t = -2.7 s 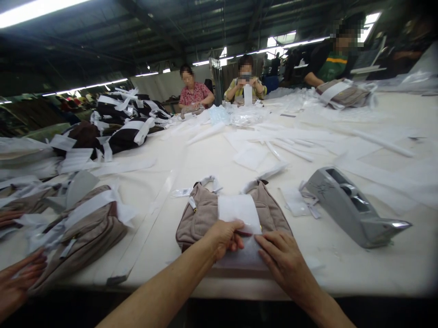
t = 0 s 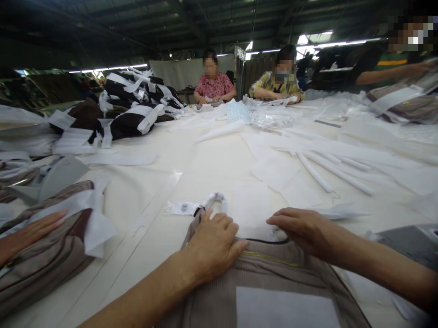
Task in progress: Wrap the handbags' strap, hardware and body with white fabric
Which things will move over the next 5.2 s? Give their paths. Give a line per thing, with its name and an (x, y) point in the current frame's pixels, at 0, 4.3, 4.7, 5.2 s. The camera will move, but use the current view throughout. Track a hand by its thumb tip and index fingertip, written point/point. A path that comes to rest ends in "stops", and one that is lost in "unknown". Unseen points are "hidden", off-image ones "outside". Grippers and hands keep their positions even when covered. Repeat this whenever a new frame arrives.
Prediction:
taupe corduroy handbag: (264, 292) (257, 305) (258, 304) (262, 315)
left hand: (244, 243)/(237, 235) (246, 309)/(242, 315) outside/(234, 297) (251, 313)/(239, 289)
right hand: (286, 228)/(268, 228) (287, 318)/outside (287, 307)/(300, 327) outside/(280, 324)

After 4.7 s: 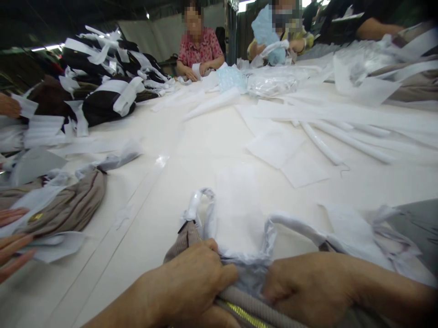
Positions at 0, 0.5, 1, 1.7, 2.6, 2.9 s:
taupe corduroy handbag: (250, 305) (255, 315) (255, 326) (246, 258) (231, 293) (218, 307)
left hand: outside/(222, 294) (242, 316)/(229, 285) (233, 309)/(223, 294) (217, 220)/(213, 217) outside outside
right hand: (286, 310)/outside outside/(276, 322) (243, 199)/(253, 200) (231, 163)/(233, 152) outside outside

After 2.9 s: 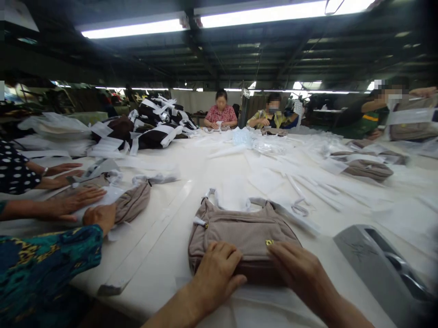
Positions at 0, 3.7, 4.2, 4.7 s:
taupe corduroy handbag: (243, 241) (231, 222) (223, 223) (234, 229)
left hand: (245, 283)/(245, 261) (238, 224)/(239, 223) (218, 220)/(221, 219) (218, 217)/(221, 217)

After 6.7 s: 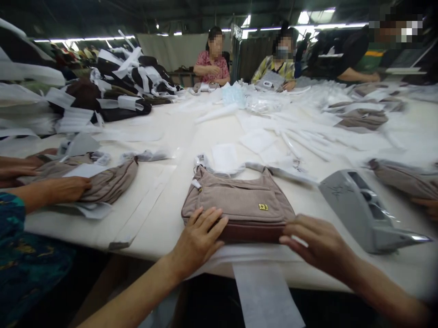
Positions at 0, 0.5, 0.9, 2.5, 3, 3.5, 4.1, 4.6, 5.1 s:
taupe corduroy handbag: (238, 205) (240, 205) (240, 205) (233, 204) (239, 190) (238, 189) (239, 195) (242, 194) (238, 193)
narrow white fabric strip: (246, 253) (247, 253) (246, 262) hidden (253, 203) (255, 210) (250, 222) (248, 222) (246, 222)
left hand: (223, 241)/(230, 222) (235, 260)/(236, 242) (246, 263)/(252, 253) unknown
right hand: (280, 232)/(279, 230) (270, 256)/(264, 248) (269, 268)/(260, 261) (278, 235)/(277, 233) (260, 218)/(257, 209) (252, 207)/(255, 204) (252, 217)/(255, 216) (274, 230)/(273, 227) (258, 221)/(260, 216)

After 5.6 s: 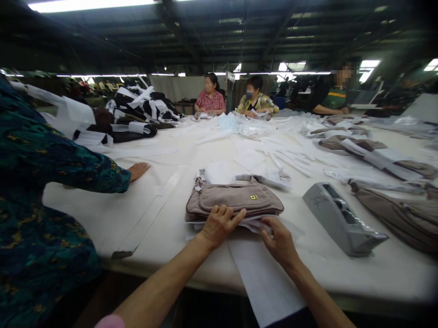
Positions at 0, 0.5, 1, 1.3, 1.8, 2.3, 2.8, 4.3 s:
wide white fabric strip: (264, 282) (264, 282) (264, 282) (264, 282) (264, 282) (264, 282) (264, 282) (230, 280)
narrow white fabric strip: (245, 225) (235, 228) (233, 229) (234, 229) (247, 220) (247, 211) (245, 213) (242, 223)
left hand: (234, 218)/(245, 211) (195, 231)/(191, 220) (198, 231)/(193, 218) (231, 228)/(233, 227) (229, 217)/(238, 209) (234, 206)/(237, 205) (232, 215)/(237, 210) (237, 220)/(245, 214)
right hand: (262, 228)/(260, 224) (257, 230)/(255, 225) (262, 232)/(260, 226) (261, 231)/(260, 225) (251, 233)/(252, 230) (240, 210)/(244, 208) (243, 218)/(243, 220) (238, 314)/(228, 302)

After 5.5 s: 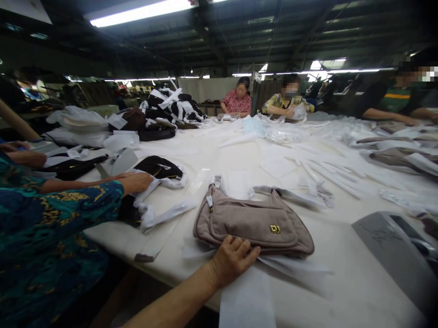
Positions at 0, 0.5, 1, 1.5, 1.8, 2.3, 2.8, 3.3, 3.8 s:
wide white fabric strip: hidden hidden hidden (283, 251) (292, 273) (268, 232) (257, 218) (247, 212) (248, 216)
narrow white fabric strip: (260, 261) (258, 255) (252, 260) (252, 262) (252, 261) (249, 253) stops
left hand: (252, 255)/(260, 250) (250, 252)/(260, 247) (246, 263)/(254, 256) (243, 263)/(253, 263) (244, 268)/(249, 269) (241, 253)/(244, 256) (239, 237)/(240, 247) (235, 229)/(239, 241) (238, 229)/(236, 244)

